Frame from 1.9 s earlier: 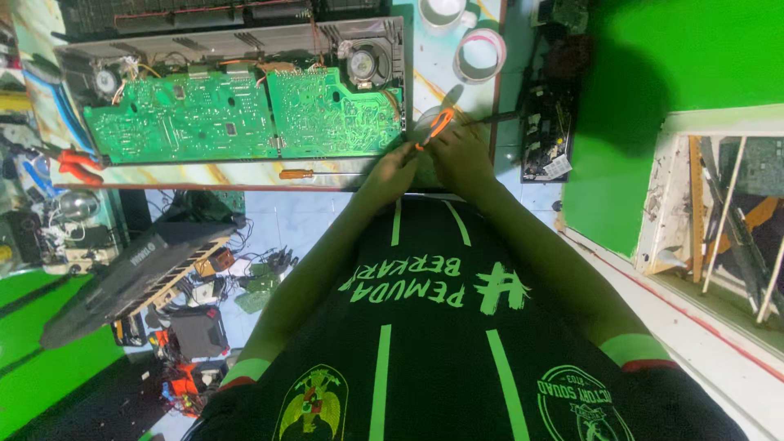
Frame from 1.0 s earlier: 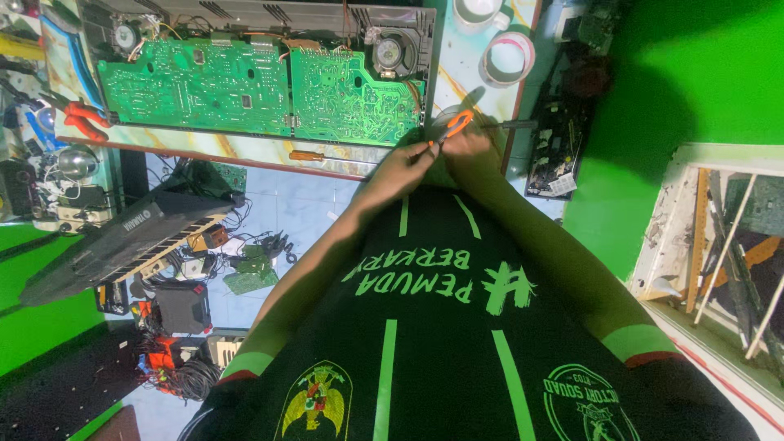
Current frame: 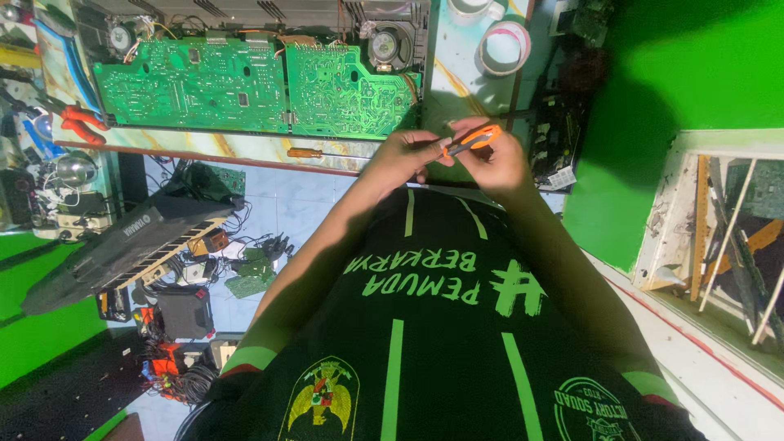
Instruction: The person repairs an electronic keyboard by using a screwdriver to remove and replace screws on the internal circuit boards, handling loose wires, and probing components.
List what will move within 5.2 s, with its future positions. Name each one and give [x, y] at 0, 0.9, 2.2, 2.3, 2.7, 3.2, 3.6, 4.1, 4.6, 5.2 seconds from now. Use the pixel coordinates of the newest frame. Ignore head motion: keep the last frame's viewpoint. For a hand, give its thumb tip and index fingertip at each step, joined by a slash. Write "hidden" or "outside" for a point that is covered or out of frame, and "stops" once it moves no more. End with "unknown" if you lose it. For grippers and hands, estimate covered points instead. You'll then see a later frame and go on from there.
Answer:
long screwdriver with orange and black handle: [461, 146] [500, 124] [406, 194] [392, 196] [350, 203] [341, 189] [369, 203] [487, 229] [533, 249] [536, 250]
left hand: [446, 144]/[449, 147] [439, 134]/[440, 136] [259, 172]/[260, 164] [247, 178]/[250, 168] [215, 185]/[229, 175] [208, 173]/[216, 168] [237, 165]/[243, 152] [352, 137]/[359, 126] [413, 136]/[424, 124] [419, 159]/[423, 150]
right hand: [455, 148]/[456, 127] [490, 136]/[490, 128] [308, 174]/[304, 171] [297, 177]/[293, 175] [263, 186]/[257, 184] [250, 179]/[244, 175] [274, 180]/[267, 168] [404, 177]/[404, 174] [457, 180]/[460, 167] [456, 186]/[458, 178]

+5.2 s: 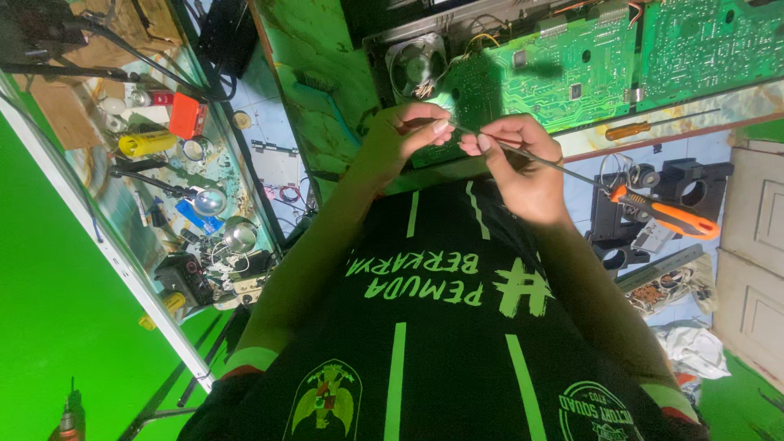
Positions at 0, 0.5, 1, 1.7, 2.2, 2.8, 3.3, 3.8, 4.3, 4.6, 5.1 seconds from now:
long screwdriver with orange and black handle: [603, 187] [593, 181] [587, 177] [586, 177] [592, 159] [581, 143] [582, 145] [529, 85] [371, 69] [394, 65] [406, 64]
left hand: [440, 124]/[445, 114] [434, 123]/[439, 112] [438, 125]/[442, 109] [428, 109]/[443, 98] [431, 114]/[439, 105] [432, 106]/[440, 100] [433, 115]/[438, 108] [453, 155]/[453, 150] [407, 106]/[408, 105] [412, 104]/[417, 108] [426, 86]/[433, 105]
right hand: [484, 140]/[484, 131] [480, 140]/[482, 131] [483, 134]/[485, 129] [481, 132]/[483, 127] [481, 126]/[479, 124] [485, 117]/[480, 114] [484, 121]/[479, 119] [442, 155]/[440, 155] [426, 133]/[422, 125] [424, 113]/[420, 103] [458, 89]/[457, 89]

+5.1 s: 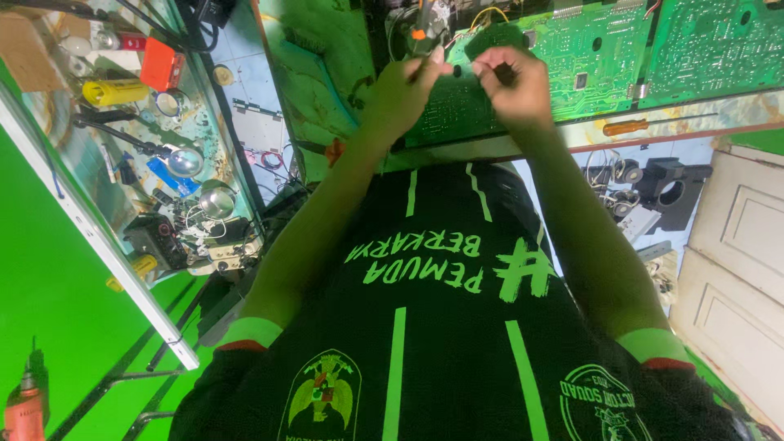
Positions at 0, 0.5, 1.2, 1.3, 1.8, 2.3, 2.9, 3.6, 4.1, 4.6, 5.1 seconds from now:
long screwdriver with orange and black handle: [419, 34] [424, 31] [427, 35] [427, 34] [428, 31] [421, 34] [559, 99] [531, 135] [516, 132] [520, 129] [495, 117]
left hand: [439, 61]/[443, 82] [441, 64]/[446, 52] [443, 64]/[447, 53] [442, 64]/[448, 54] [444, 65]/[448, 49] [440, 78]/[435, 82] [444, 103]/[448, 90] [433, 56]/[424, 48] [432, 54]/[426, 53] [433, 55]/[427, 53] [431, 65]/[428, 52]
right hand: [473, 68]/[472, 67] [465, 52]/[464, 55] [466, 51]/[473, 45] [463, 49]/[466, 52] [468, 63]/[468, 50] [468, 61]/[470, 55] [478, 102]/[478, 98] [469, 84]/[469, 74] [459, 84]/[459, 68] [460, 81]/[460, 70] [452, 81]/[447, 70]

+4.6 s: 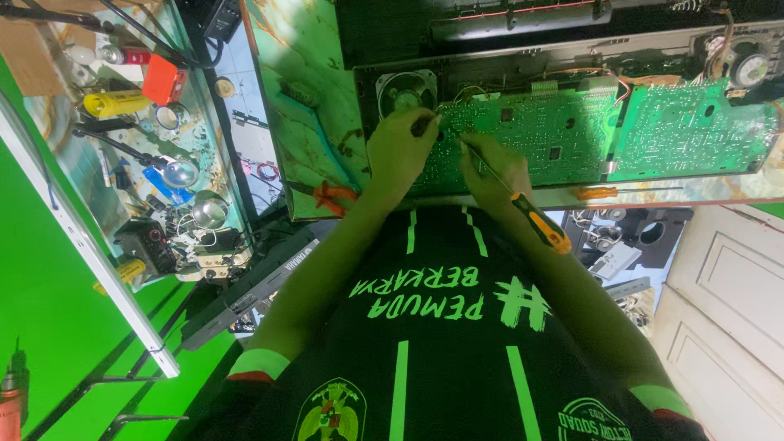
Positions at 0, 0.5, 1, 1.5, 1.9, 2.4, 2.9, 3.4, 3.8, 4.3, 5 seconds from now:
long screwdriver with orange and black handle: [517, 198] [493, 185] [477, 195] [464, 183] [459, 179] [453, 175] [448, 171] [445, 166] [464, 146] [472, 136] [479, 144]
left hand: [438, 121]/[432, 117] [436, 131]/[433, 119] [481, 199]/[493, 168] [471, 182]/[475, 160] [466, 184]/[470, 160] [457, 178]/[467, 147] [445, 169]/[469, 132] [446, 166]/[469, 142] [456, 151]/[472, 124] [457, 142]/[470, 113] [470, 146]/[483, 118]
right hand: [463, 150]/[463, 139] [455, 149]/[451, 139] [453, 156]/[447, 154] [488, 229]/[472, 214] [471, 195]/[451, 183] [461, 187]/[436, 175] [472, 181]/[457, 168] [473, 177]/[461, 177] [479, 164]/[473, 147] [491, 152]/[481, 146] [484, 155]/[479, 136]

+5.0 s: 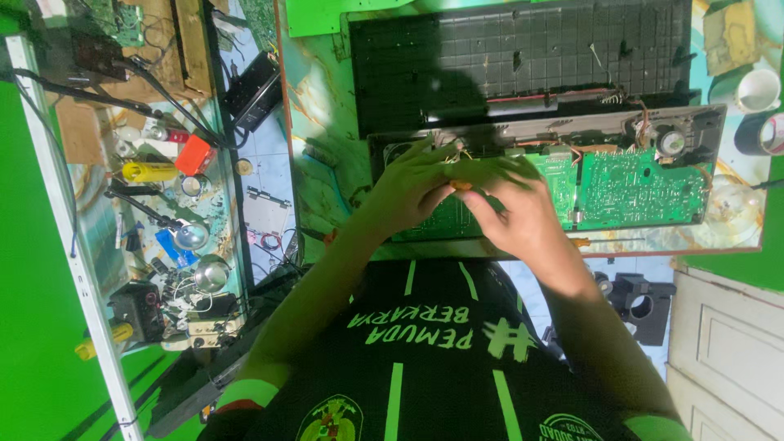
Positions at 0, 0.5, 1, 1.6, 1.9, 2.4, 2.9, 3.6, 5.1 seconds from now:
long screwdriver with orange and black handle: [461, 185] [458, 182] [470, 174] [468, 171] [470, 163] [470, 167] [468, 172] [475, 170] [469, 160]
left hand: [453, 189]/[463, 167] [456, 183]/[464, 163] [465, 178]/[468, 161] [461, 175]/[470, 161] [461, 171]/[474, 152] [465, 170]/[469, 148] [457, 178]/[470, 158] [468, 175]/[473, 151] [461, 166]/[470, 147]
right hand: [464, 191]/[460, 176] [466, 185]/[462, 166] [476, 183]/[474, 175] [470, 176]/[471, 172] [478, 166]/[471, 153] [479, 168]/[473, 159] [474, 176]/[465, 171] [482, 170]/[476, 157] [485, 172]/[476, 150]

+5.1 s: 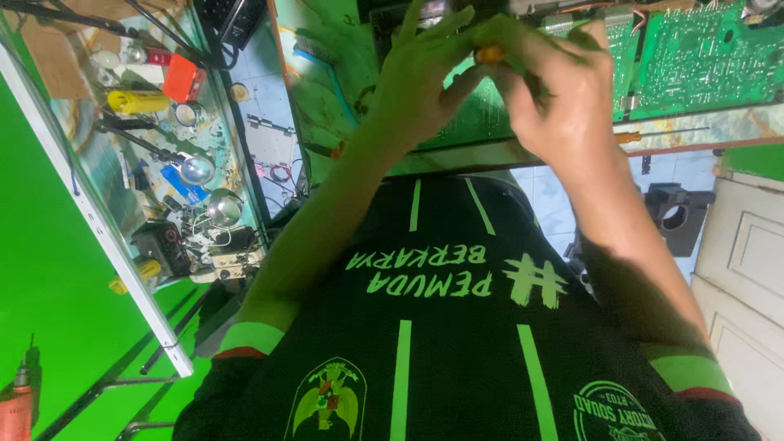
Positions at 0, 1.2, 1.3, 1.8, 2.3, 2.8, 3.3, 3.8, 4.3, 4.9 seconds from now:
long screwdriver with orange and black handle: [490, 55] [501, 55] [502, 64] [485, 70] [490, 60] [497, 70] [493, 84] [492, 63] [495, 50] [431, 64]
left hand: [481, 67]/[492, 39] [488, 73]/[499, 49] [488, 75]/[496, 51] [471, 71]/[490, 46] [481, 61]/[495, 32] [485, 80]/[494, 49] [476, 82]/[491, 58] [476, 77]/[489, 46] [478, 62]/[486, 38] [437, 68]/[433, 78]
right hand: [510, 69]/[497, 38] [523, 76]/[505, 39] [522, 76]/[504, 43] [504, 84]/[493, 43] [513, 63]/[498, 29] [507, 79]/[501, 48] [519, 84]/[491, 64] [518, 79]/[503, 67] [505, 72]/[514, 42] [467, 78]/[476, 43]

